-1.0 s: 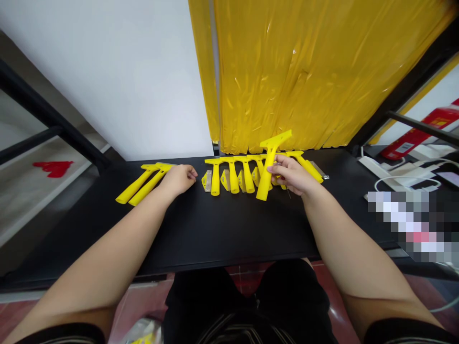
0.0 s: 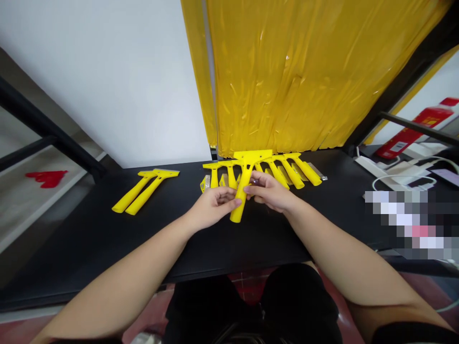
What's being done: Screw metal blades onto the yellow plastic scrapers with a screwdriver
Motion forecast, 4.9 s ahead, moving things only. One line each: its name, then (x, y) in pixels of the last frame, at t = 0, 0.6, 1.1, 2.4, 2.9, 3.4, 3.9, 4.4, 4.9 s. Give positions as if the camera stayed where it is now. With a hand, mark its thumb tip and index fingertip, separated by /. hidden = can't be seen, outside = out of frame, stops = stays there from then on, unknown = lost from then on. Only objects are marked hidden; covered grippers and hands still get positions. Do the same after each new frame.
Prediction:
yellow plastic scraper: (245, 182) (187, 175) (193, 181) (193, 184) (196, 183) stops
yellow plastic scraper: (149, 190) (149, 190) (149, 190) (149, 190) (149, 190) (149, 190) (149, 190) (162, 178) (158, 180)
small screwdriver: hidden hidden hidden hidden hidden hidden hidden (278, 161) (305, 147)
left hand: (243, 204)/(242, 200) (190, 180)/(183, 185) (195, 187)/(191, 188) (197, 186)/(193, 179) (200, 185)/(196, 177) (203, 184)/(197, 176) (202, 181)/(198, 176) (175, 175)/(172, 169) (166, 184)/(161, 174)
right hand: (242, 192)/(244, 185) (260, 171)/(264, 168) (270, 164)/(275, 163) (221, 211)/(212, 199) (223, 211)/(212, 199) (223, 213)/(213, 200) (224, 213)/(215, 200) (277, 151)/(275, 160) (307, 141)/(311, 144)

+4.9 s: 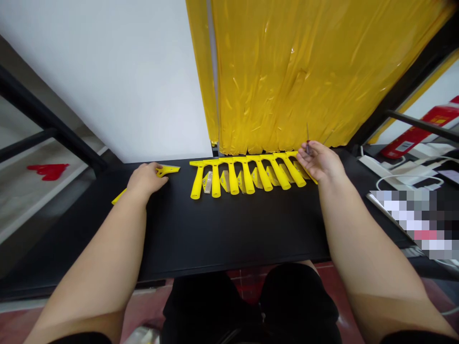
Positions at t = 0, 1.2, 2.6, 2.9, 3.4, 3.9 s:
yellow plastic scraper: (158, 175) (247, 212) (237, 213) (237, 213) (242, 212) (243, 212)
small screwdriver: (308, 144) (280, 157) (284, 158) (282, 159) (267, 180) (262, 180)
left hand: (166, 180)/(162, 169) (244, 219)/(254, 216) unknown
right hand: (310, 138)/(314, 142) (274, 156)/(278, 157) (276, 157)/(280, 157) (274, 160)/(281, 155) (259, 184)/(267, 178) (256, 184)/(262, 182)

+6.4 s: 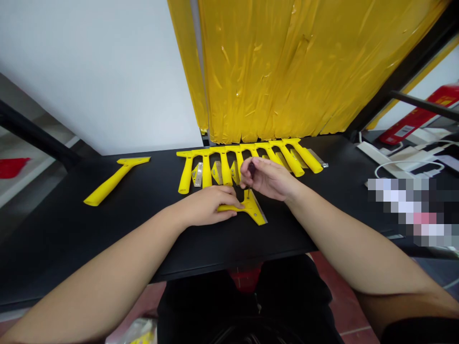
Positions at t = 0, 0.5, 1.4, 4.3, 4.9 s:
small screwdriver: (250, 175) (252, 177) (252, 180) hidden (267, 203)
right hand: (253, 158)/(246, 169) (254, 157)/(251, 168) (253, 161)/(251, 167) (269, 176)/(256, 174) (276, 182)/(277, 190)

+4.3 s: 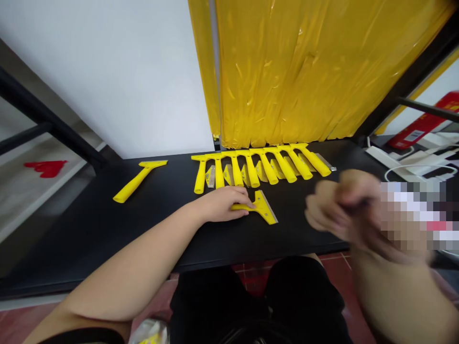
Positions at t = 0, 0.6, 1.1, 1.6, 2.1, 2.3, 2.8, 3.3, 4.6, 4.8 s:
small screwdriver: hidden (280, 200) (281, 200) (279, 198) (281, 190) (276, 195) (274, 192) (285, 187) (283, 190) (277, 188)
right hand: (283, 175)/(270, 173) (288, 181)/(288, 189) (274, 198)/(283, 201) (282, 183)/(282, 190) (286, 175)/(280, 188) (287, 182)/(286, 192) (283, 178)/(281, 195) (284, 172)/(286, 198) (289, 174)/(275, 184) (284, 182)/(281, 184)

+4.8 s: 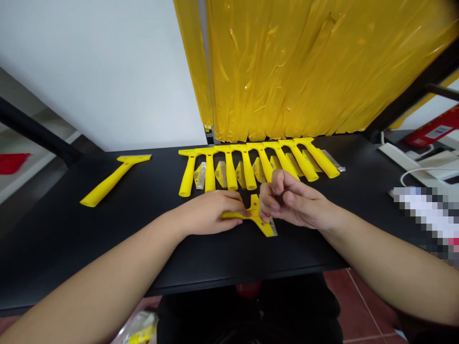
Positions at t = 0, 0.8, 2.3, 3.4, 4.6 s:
small screwdriver: (277, 204) (285, 186) (269, 210) (267, 182) (257, 182)
right hand: (287, 197)/(283, 199) (298, 166)/(289, 176) (282, 184)/(279, 197) (275, 169)/(276, 176) (261, 163)/(263, 169)

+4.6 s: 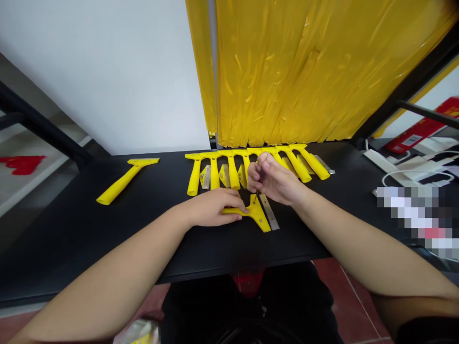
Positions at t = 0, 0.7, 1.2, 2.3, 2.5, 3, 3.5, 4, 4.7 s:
yellow plastic scraper: (239, 211) (236, 188) (244, 191) (221, 177) (222, 177) (233, 187) (234, 190) stops
small screwdriver: (259, 179) (282, 174) (273, 175) (270, 190) (265, 201) (267, 191) (268, 181) (268, 181) (267, 186)
left hand: (241, 218)/(250, 217) (239, 193)/(247, 188) (241, 198)/(249, 194) (224, 180)/(227, 174) (225, 182)/(228, 175) (234, 189)/(239, 186) (234, 193)/(241, 188) (235, 193)/(241, 191) (234, 193)/(241, 193)
right hand: (262, 162)/(264, 169) (270, 161)/(270, 159) (254, 181)/(259, 172) (258, 203)/(258, 202) (255, 213)/(254, 211) (255, 181)/(254, 177) (253, 193)/(254, 181) (253, 192)/(257, 181) (253, 197)/(256, 187)

